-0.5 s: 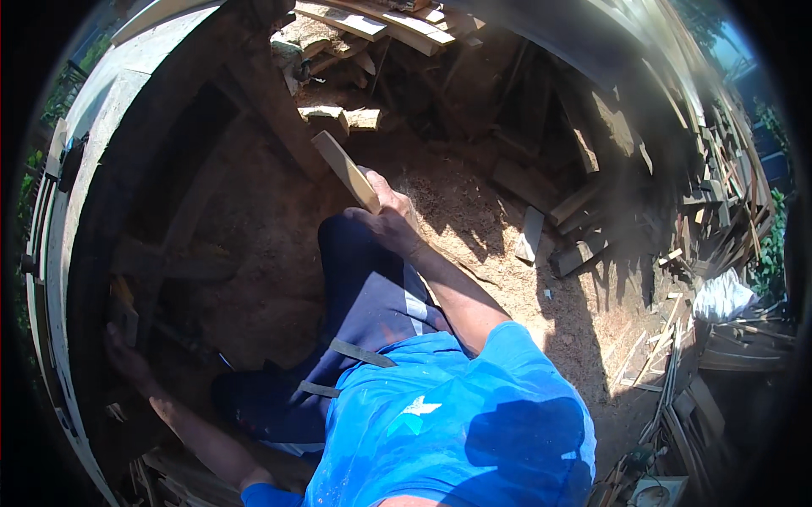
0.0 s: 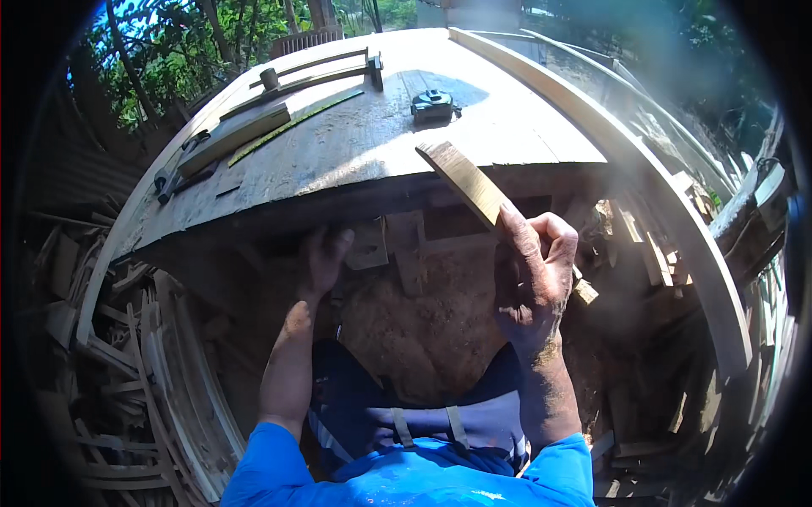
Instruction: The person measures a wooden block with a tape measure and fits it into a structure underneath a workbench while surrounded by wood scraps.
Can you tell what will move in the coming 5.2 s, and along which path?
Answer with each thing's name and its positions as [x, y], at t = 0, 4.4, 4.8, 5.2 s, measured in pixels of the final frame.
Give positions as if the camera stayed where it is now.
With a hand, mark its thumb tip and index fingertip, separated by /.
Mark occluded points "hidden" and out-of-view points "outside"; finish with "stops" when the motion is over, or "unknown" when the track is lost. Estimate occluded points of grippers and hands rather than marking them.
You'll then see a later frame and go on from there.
pale yellow wooden block: [464, 185] [577, 384] [465, 95] [419, 94]
black tape measure with strap: [433, 106] [433, 106] [433, 106] [407, 106]
left hand: [350, 231]/[343, 223] [350, 186]/[341, 170] [365, 182]/[353, 169] [417, 151]/[414, 127]
right hand: [502, 253]/[505, 213] [609, 381]/[617, 343] [495, 107]/[496, 81] [432, 119]/[433, 100]

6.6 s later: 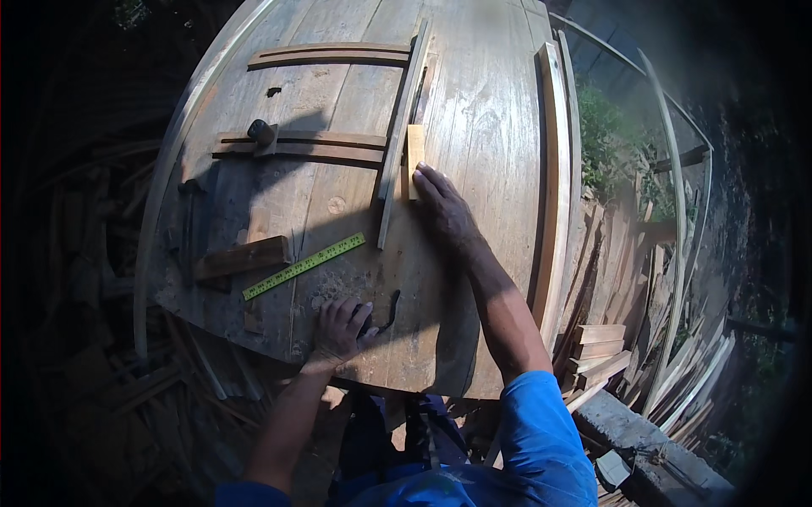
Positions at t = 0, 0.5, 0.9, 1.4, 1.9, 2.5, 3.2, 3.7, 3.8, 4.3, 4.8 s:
pale yellow wooden block: [415, 161] [417, 149] [420, 139] [424, 134] [413, 179] [411, 164] [412, 148] [413, 139] [416, 139] [418, 128] [419, 119]
black tape measure with strap: [362, 318] [360, 320] [360, 320] [361, 321] [360, 318] [359, 320] [355, 318] [319, 270] stops
left hand: [375, 331]/[369, 305] [374, 332]/[369, 306] [374, 331]/[368, 306] [372, 331]/[367, 306] [370, 328]/[366, 304] [372, 329]/[367, 305] [370, 329]/[361, 305] [327, 264]/[315, 245] stops
right hand: [428, 202]/[418, 173] [427, 185]/[419, 160] [430, 172]/[423, 149] [421, 175]/[425, 146] [422, 222]/[417, 194] [431, 202]/[413, 176] [420, 186]/[415, 161] [414, 180]/[415, 153] [415, 178]/[416, 151] [413, 167]/[419, 138] [413, 159]/[420, 131]

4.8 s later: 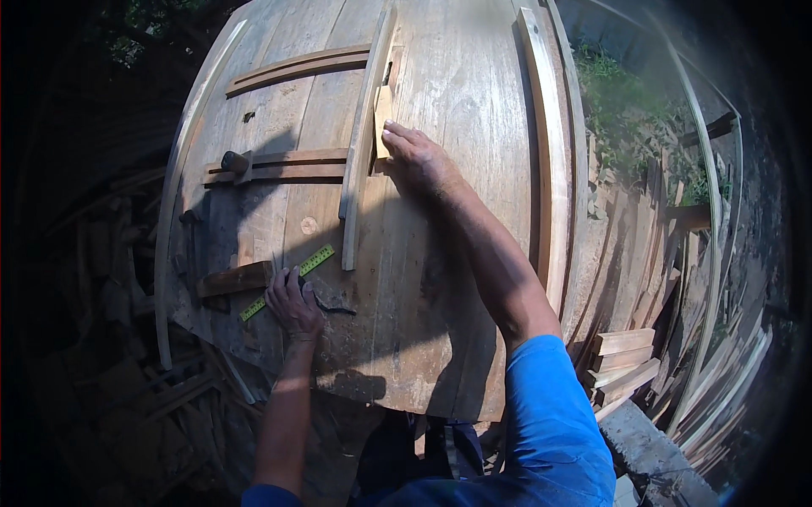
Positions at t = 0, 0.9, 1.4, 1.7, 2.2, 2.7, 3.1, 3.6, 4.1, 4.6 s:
pale yellow wooden block: [383, 122] [392, 207] [380, 195] [399, 226] [388, 405] [375, 410] [362, 406] [348, 376] [346, 373] [346, 369]
flat grey-brown wooden wedge: hidden hidden hidden hidden hidden hidden [331, 389] [317, 380] [320, 405] [320, 405]
left hand: [308, 284]/[295, 267] [310, 280]/[297, 263] [310, 281]/[297, 265] [319, 275]/[305, 258] [309, 299]/[289, 279] [353, 364]/[355, 361] [332, 381]/[336, 375] [314, 393]/[314, 391] [330, 350]/[315, 331] [341, 348]/[329, 328]
right hand: [384, 167]/[387, 135] [408, 248]/[392, 222] [389, 239]/[386, 209] [405, 260]/[411, 232] [384, 419]/[399, 408] [367, 421]/[381, 413] [356, 413]/[369, 407] [343, 379]/[355, 378] [338, 373]/[346, 367] [341, 374]/[350, 371]

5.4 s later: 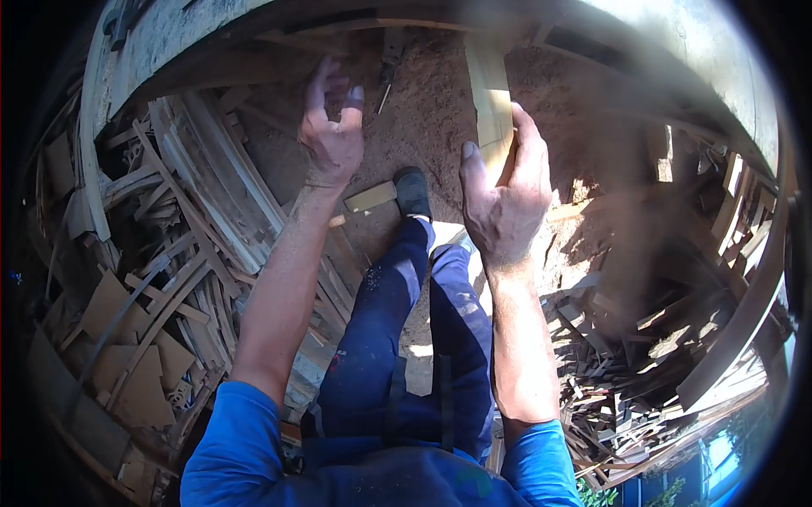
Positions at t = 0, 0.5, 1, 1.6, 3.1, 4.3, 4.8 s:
pale yellow wooden block: [491, 104] [504, 154] [568, 121] [575, 138] [588, 129] [570, 258] [561, 245]
flat grey-brown wooden wedge: [370, 198] [356, 166] [344, 142] [425, 100] hidden hidden hidden
left hand: [362, 88]/[339, 58] [364, 203]/[361, 199] [333, 130]/[341, 105] [407, 22]/outside [334, 15]/[307, 9] [566, 243]/[573, 224] [584, 208]/[581, 215]
right hand: [475, 149]/[520, 106] [510, 181]/[516, 157] [557, 155]/[585, 137] [573, 183]/[603, 154] [591, 167]/[604, 149] [557, 255]/[570, 263] [539, 268]/[565, 253]

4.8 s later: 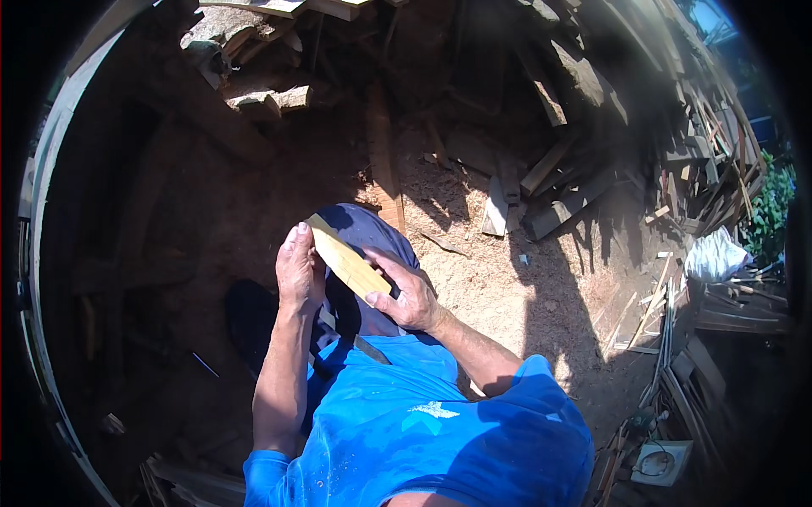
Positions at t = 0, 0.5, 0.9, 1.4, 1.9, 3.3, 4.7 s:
pale yellow wooden block: [348, 260] [214, 261] hidden [36, 191] hidden hidden hidden
left hand: [300, 222]/[317, 224] [181, 248]/[199, 216] unknown
right hand: [369, 300]/[368, 252] [258, 318]/[220, 295] unknown

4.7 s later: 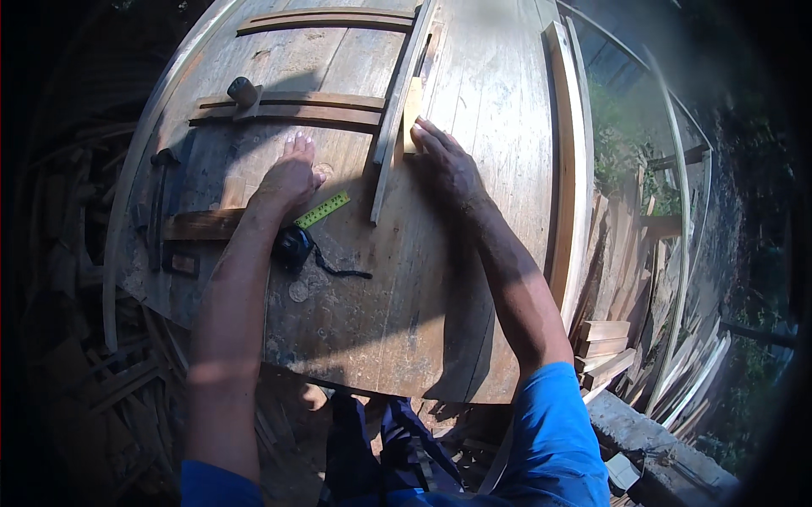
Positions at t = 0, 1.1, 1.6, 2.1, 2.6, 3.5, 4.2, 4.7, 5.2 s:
pale yellow wooden block: [412, 115] [415, 100] [417, 95] [419, 88] [420, 82] [420, 72] stops
right hand: [425, 157]/[416, 130] [418, 141]/[420, 114] [415, 135]/[421, 106] [413, 128]/[421, 104] [412, 120]/[419, 95] [413, 105]/[419, 82] [415, 99]/[414, 78] stops

